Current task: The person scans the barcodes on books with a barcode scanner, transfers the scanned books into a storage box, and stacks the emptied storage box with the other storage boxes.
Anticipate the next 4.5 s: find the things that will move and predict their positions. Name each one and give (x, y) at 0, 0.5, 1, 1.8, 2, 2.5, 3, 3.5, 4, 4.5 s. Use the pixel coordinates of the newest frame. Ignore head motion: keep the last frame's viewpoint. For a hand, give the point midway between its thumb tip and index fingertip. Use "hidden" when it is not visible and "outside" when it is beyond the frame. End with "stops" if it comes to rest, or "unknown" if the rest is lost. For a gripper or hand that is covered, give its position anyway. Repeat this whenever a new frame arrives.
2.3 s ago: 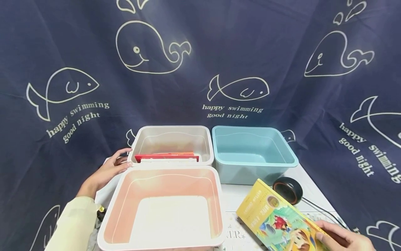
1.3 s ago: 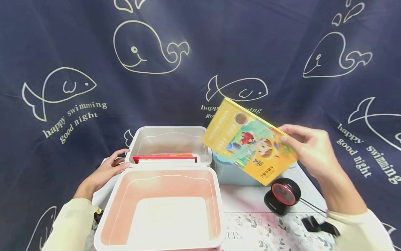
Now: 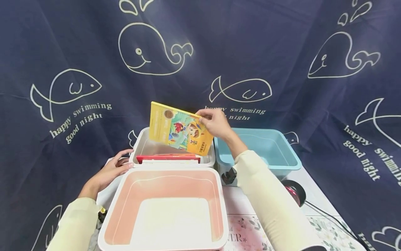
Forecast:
yellow illustrated book: (182, 129) (175, 142) (168, 151) (167, 154) (167, 154) (168, 153) stops
left hand: (136, 158) (135, 158) (135, 158) (135, 158) (135, 158) (135, 158) (127, 160) (117, 192) (120, 198) (120, 198)
right hand: (201, 119) (191, 133) (187, 148) (187, 154) (188, 154) (188, 151) (197, 145) (221, 173) (226, 194) (225, 194)

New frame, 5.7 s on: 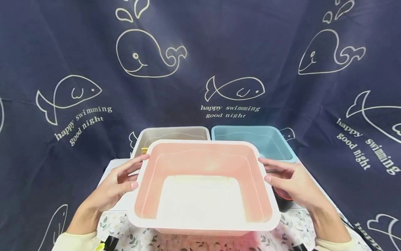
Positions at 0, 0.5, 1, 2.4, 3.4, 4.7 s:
pink storage box: (204, 187) (224, 166) (234, 140) (258, 123) (261, 124) (256, 134)
left hand: (147, 170) (163, 146) (175, 123) (211, 107) (217, 106) (217, 123)
right hand: (267, 170) (289, 144) (296, 118) (306, 102) (305, 104) (293, 121)

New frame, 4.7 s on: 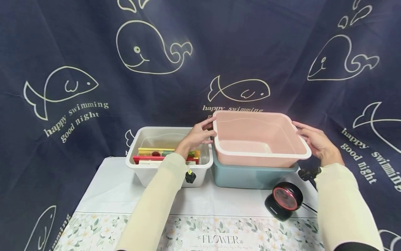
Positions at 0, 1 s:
left hand: (220, 126) (218, 136)
right hand: (298, 128) (291, 137)

